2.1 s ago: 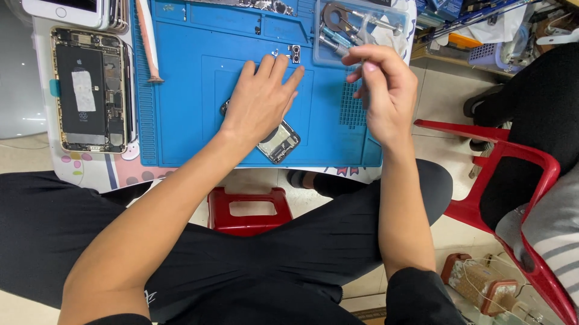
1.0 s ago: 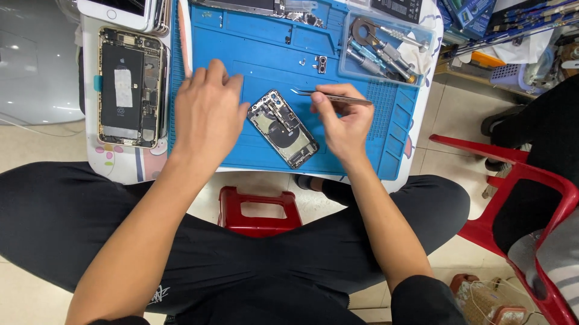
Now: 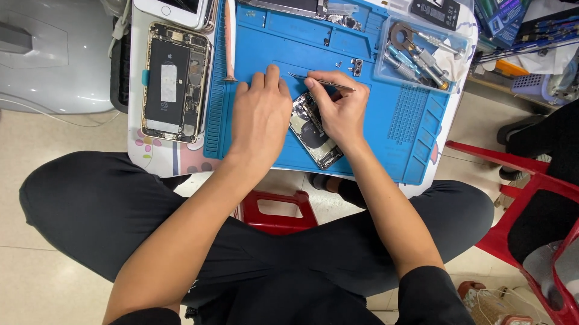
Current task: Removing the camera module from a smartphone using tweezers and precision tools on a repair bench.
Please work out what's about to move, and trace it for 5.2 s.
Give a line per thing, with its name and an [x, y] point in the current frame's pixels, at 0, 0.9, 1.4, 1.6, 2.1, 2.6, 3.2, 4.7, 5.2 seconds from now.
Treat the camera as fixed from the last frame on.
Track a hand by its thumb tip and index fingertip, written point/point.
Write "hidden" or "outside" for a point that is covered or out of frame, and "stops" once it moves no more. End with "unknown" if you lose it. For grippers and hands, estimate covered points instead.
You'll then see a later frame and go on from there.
curved metal tweezers: [324, 82] [396, 97] [396, 104] [394, 106] [393, 105] [396, 104] [393, 105] [389, 84] [389, 97]
left hand: [272, 99]/[275, 84] [287, 109]/[279, 89] [293, 111]/[278, 88] [294, 110]/[279, 87] [295, 112]/[279, 88] [295, 112]/[280, 87] [295, 111]/[281, 86] [301, 110]/[278, 84] [296, 114]/[281, 87]
right hand: [308, 79]/[310, 75] [388, 84]/[385, 83] [386, 91]/[384, 91] [384, 94]/[382, 94] [384, 94]/[382, 94] [386, 93]/[384, 93] [385, 94]/[383, 95] [382, 72]/[378, 73] [384, 82]/[381, 81]

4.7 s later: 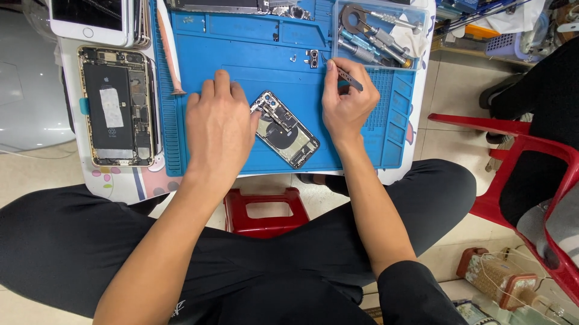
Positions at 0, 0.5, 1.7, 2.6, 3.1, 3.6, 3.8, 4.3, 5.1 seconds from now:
curved metal tweezers: [343, 74] [347, 87] [336, 98] [331, 97] [332, 95] [330, 92] [333, 92] [338, 92] [329, 85]
right hand: [333, 63]/[330, 64] [338, 72]/[336, 72] [321, 85]/[321, 85] [318, 86]/[315, 88] [319, 83]/[316, 84] [319, 83]/[318, 82] [320, 81]/[318, 80] [326, 82]/[322, 81] [317, 76]/[314, 74]

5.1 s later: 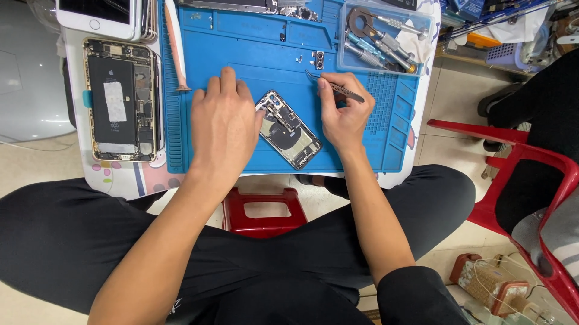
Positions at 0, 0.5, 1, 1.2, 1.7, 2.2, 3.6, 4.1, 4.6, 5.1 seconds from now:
curved metal tweezers: [336, 88] [329, 83] [324, 83] [328, 91] [328, 85] [333, 128] [361, 99] [342, 105] [342, 113] [334, 114]
left hand: [259, 115]/[237, 90] [258, 115]/[236, 90] [257, 117]/[236, 91] [258, 117]/[236, 91] [258, 116]/[237, 91] [252, 117]/[238, 94] [291, 140]/[295, 112] [291, 142]/[296, 111] [292, 142]/[305, 110] [293, 141]/[306, 112]
right hand: [324, 77]/[321, 76] [316, 73]/[315, 70] [312, 72]/[309, 70] [313, 78]/[311, 78] [317, 76]/[314, 75] [310, 128]/[317, 116] [353, 103]/[349, 88] [335, 111]/[343, 92] [339, 114]/[337, 108] [326, 111]/[325, 109]

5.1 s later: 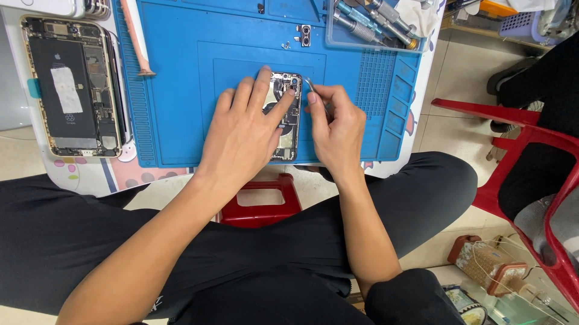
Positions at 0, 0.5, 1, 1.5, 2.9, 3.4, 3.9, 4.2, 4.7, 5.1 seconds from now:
curved metal tweezers: [320, 99] [312, 107] [314, 109] [314, 111] [313, 111] [314, 108] [307, 110] stops
left hand: [277, 131]/[289, 97] [278, 131]/[290, 98] [280, 130]/[288, 92] [280, 130]/[288, 92] [280, 131]/[279, 91] [281, 130]/[279, 84] [274, 134]/[273, 90] [273, 133]/[272, 90] [272, 132]/[275, 93] [277, 128]/[275, 87]
right hand: [312, 96]/[311, 94] [306, 101]/[305, 102] [307, 102]/[303, 107] [307, 101]/[303, 108] [306, 101]/[303, 107] [306, 100]/[304, 105] [302, 101]/[298, 95] [302, 102]/[297, 97] stops

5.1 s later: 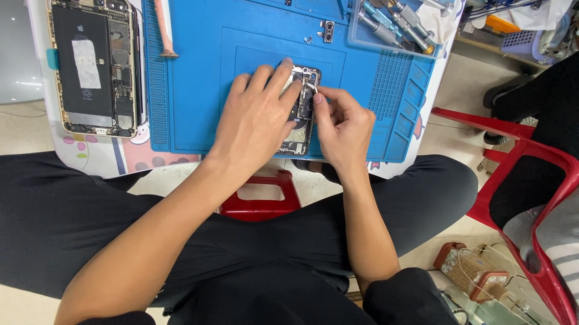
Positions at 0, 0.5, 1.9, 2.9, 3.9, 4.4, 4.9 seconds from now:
left hand: [293, 121]/[296, 80] [294, 123]/[296, 81] [292, 123]/[298, 80] [292, 122]/[309, 81] [288, 121]/[300, 80] [289, 123]/[292, 94] [287, 126]/[294, 92]
right hand: [318, 97]/[315, 95] [319, 97]/[315, 95] [320, 90]/[311, 90] [332, 93]/[325, 84] [322, 102]/[321, 103] stops

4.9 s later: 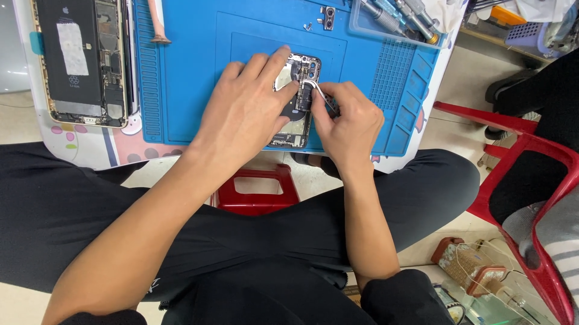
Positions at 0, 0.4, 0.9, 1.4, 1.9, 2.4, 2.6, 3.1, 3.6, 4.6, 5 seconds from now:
left hand: [284, 118]/[291, 83] [285, 118]/[291, 83] [285, 117]/[281, 89] [285, 114]/[275, 80] [285, 114]/[277, 79] [285, 113]/[280, 73] [285, 111]/[279, 69] [285, 105]/[276, 73] [281, 105]/[283, 87] [277, 100]/[283, 85] [281, 105]/[284, 85]

